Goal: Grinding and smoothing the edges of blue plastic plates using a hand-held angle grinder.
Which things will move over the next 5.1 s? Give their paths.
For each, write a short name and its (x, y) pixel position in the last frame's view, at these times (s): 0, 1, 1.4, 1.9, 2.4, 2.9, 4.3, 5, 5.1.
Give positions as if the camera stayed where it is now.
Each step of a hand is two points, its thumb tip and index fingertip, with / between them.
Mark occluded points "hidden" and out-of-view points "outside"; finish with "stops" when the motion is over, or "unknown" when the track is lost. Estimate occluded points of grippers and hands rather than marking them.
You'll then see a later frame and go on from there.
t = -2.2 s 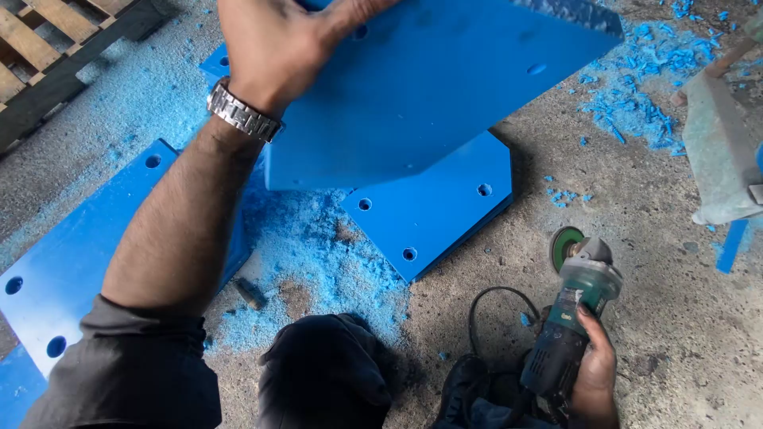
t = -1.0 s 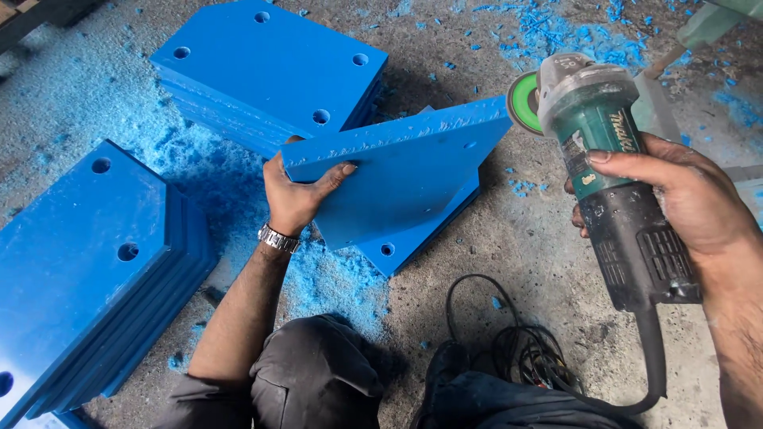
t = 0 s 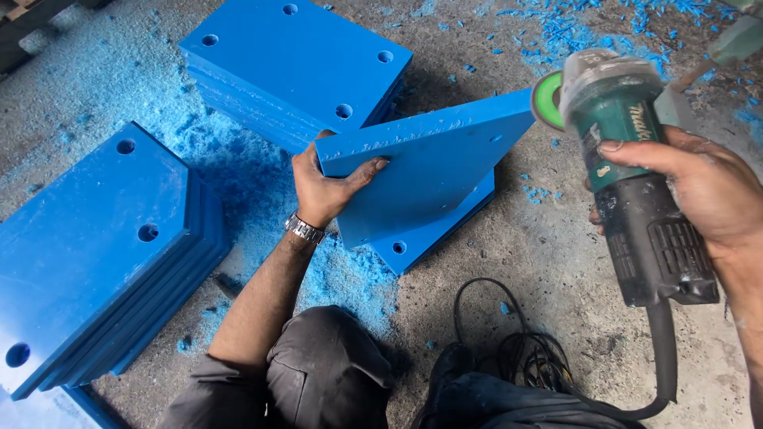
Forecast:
green angle grinder: (629, 176) (592, 183) (515, 199) (521, 200) (484, 206) (450, 207) (701, 230) (595, 242) (585, 243)
blue plastic plate: (423, 167) (416, 170) (422, 177) (417, 175) (419, 180) (407, 195) (435, 166) (358, 205) (368, 202)
left hand: (381, 165)/(356, 147) (387, 170)/(362, 153) (388, 167)/(364, 151) (389, 171)/(365, 145) (393, 172)/(367, 142) (392, 174)/(367, 134) (385, 199)/(366, 171) (425, 205)/(412, 179) (438, 203)/(427, 176)
right hand: (611, 152)/(602, 148) (571, 160)/(561, 151) (482, 188)/(476, 160) (495, 185)/(488, 170) (459, 195)/(455, 177) (422, 204)/(418, 184) (716, 227)/(673, 219) (588, 232)/(569, 231) (577, 235)/(566, 229)

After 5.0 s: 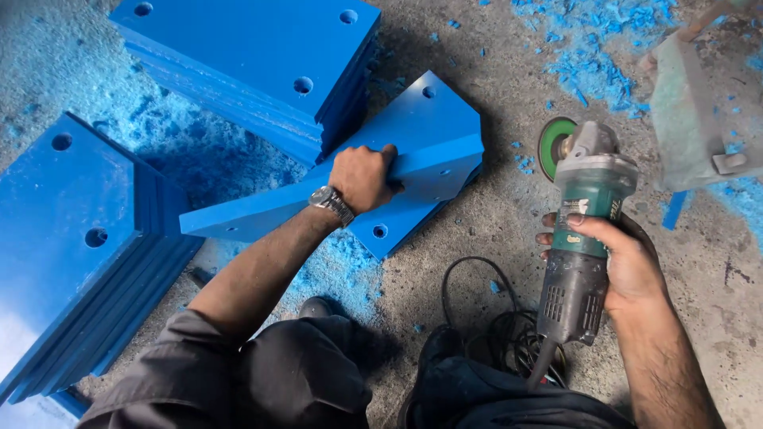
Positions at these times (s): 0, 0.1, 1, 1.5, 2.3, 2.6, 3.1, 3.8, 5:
green angle grinder: (584, 232) (573, 235) (543, 241) (534, 216) (439, 232) (463, 228) (454, 242) (451, 238) (494, 229)
blue plastic plate: (328, 197) (340, 191) (370, 197) (366, 203) (394, 200) (408, 190) (400, 195) (397, 196) (417, 189)
left hand: (402, 193)/(386, 164) (417, 190)/(404, 160) (279, 227)/(255, 213) (287, 234)/(269, 214) (327, 230)/(310, 210) (334, 227)/(315, 206) (335, 229)/(316, 206) stops
right hand: (576, 223)/(556, 219) (564, 226)/(553, 218) (522, 233)/(527, 218) (508, 206)/(518, 191) (412, 233)/(432, 207) (432, 225)/(445, 203) (422, 238)/(437, 218) (420, 234)/(433, 219) (466, 219)/(477, 201)

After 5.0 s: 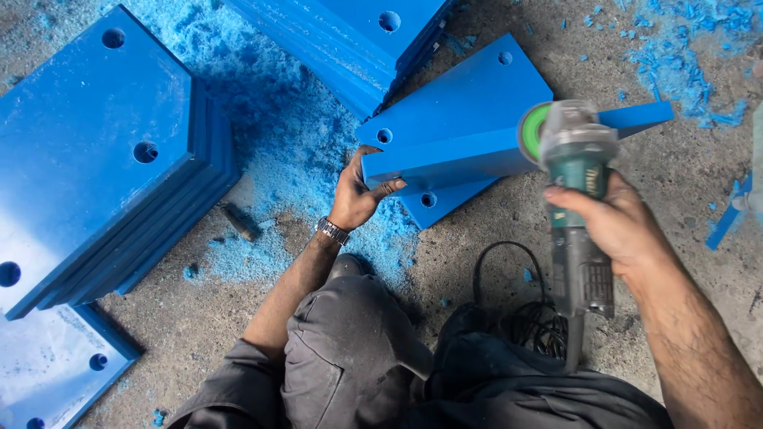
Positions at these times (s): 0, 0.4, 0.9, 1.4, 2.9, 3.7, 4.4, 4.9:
green angle grinder: (578, 209) (428, 225) (640, 221) (654, 216) (651, 230) (588, 235) (570, 240) (562, 236)
blue plastic plate: (495, 157) (516, 150) (494, 146) (518, 165) (501, 97) (398, 167) (385, 159) (386, 159)
left hand: (402, 186)/(387, 161) (393, 188)/(384, 161) (406, 173)/(382, 142) (527, 137)/(511, 81) (439, 115)/(407, 76) (476, 175)/(477, 137) (459, 175)/(456, 141) (460, 174)/(459, 140)
right hand: (552, 194)/(562, 178) (397, 231)/(422, 186) (620, 209)/(622, 197) (649, 196)/(642, 186) (648, 212)/(641, 202) (587, 223)/(574, 213) (569, 227)/(556, 223) (560, 219)/(549, 214)

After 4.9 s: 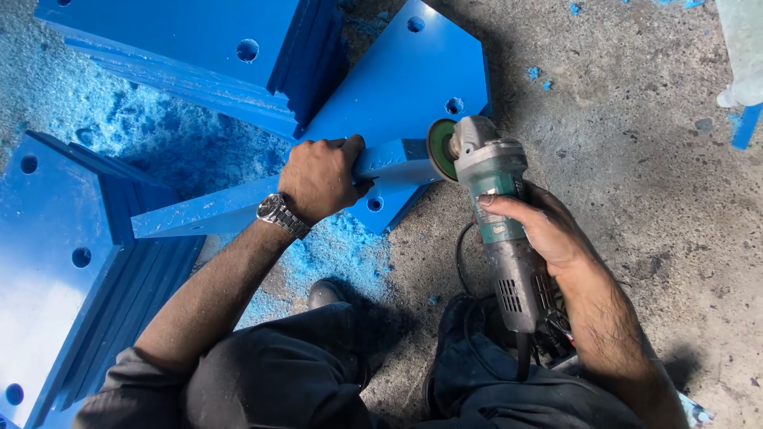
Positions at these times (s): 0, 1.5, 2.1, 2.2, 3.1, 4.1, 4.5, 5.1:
green angle grinder: (501, 220) (505, 216) (531, 213) (546, 212) (555, 229) (571, 219) (581, 182) (507, 174)
blue plastic plate: (280, 203) (285, 198) (285, 196) (289, 197) (321, 180) (363, 152) (366, 154) (342, 174)
left hand: (370, 187)/(355, 154) (370, 188)/(359, 156) (373, 189)/(358, 156) (370, 192)/(358, 157) (341, 185)/(320, 150) (419, 141)/(398, 107) (292, 200)/(260, 185) (280, 223)/(267, 200)
right hand: (489, 204)/(485, 197) (488, 201)/(487, 188) (516, 194)/(517, 185) (530, 198)/(534, 187) (549, 215)/(546, 206) (566, 207)/(557, 204) (556, 175)/(561, 153) (474, 169)/(489, 143)

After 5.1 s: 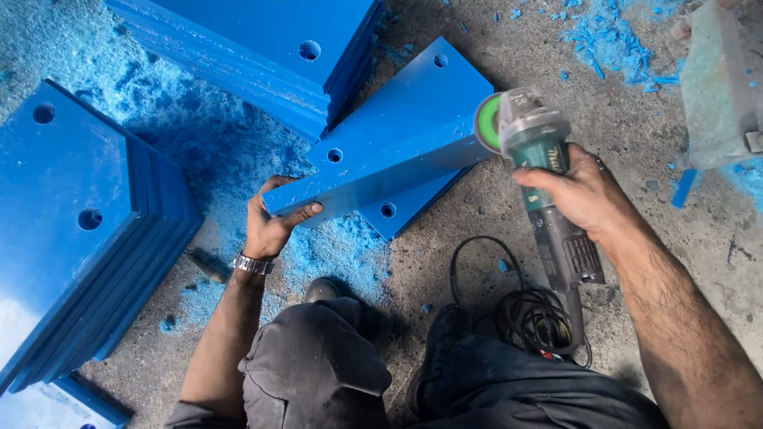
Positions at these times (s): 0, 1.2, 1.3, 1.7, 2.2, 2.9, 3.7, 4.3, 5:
green angle grinder: (544, 188) (538, 176) (527, 180) (534, 177) (566, 169) (535, 193) (392, 228) (438, 228) (373, 243)
blue plastic plate: (381, 173) (382, 171) (377, 175) (378, 175) (391, 162) (395, 170) (413, 153) (395, 168) (407, 158)
right hand: (519, 180)/(528, 162) (510, 170)/(522, 147) (496, 175)/(508, 152) (501, 172)/(516, 152) (534, 161)/(542, 145) (493, 190)/(511, 160) (356, 237)/(386, 177) (398, 233)/(421, 173) (335, 260)/(369, 206)

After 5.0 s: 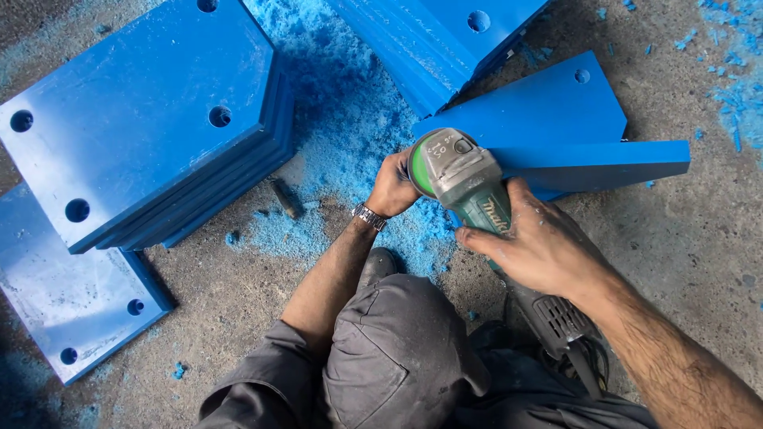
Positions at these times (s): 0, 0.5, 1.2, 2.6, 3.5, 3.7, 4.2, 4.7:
green angle grinder: (501, 236) (520, 225) (741, 298) (620, 262) (615, 268) (601, 265) (606, 274) (617, 282)
blue plastic plate: (548, 167) (551, 165) (532, 181) (412, 178) (462, 191) (459, 192) (454, 179) (467, 194)
left hand: (447, 192)/(440, 152) (449, 189)/(443, 153) (579, 176)/(597, 146) (342, 200)/(323, 163) (404, 209)/(393, 170) (410, 212)/(399, 173) (408, 198)/(389, 164) (413, 214)/(402, 176)
right hand: (464, 238)/(503, 199) (487, 224)/(544, 171) (744, 272)/(734, 266) (598, 250)/(596, 224) (590, 252)/(579, 225) (569, 262)/(559, 225) (575, 265)/(568, 233) (592, 271)/(580, 241)

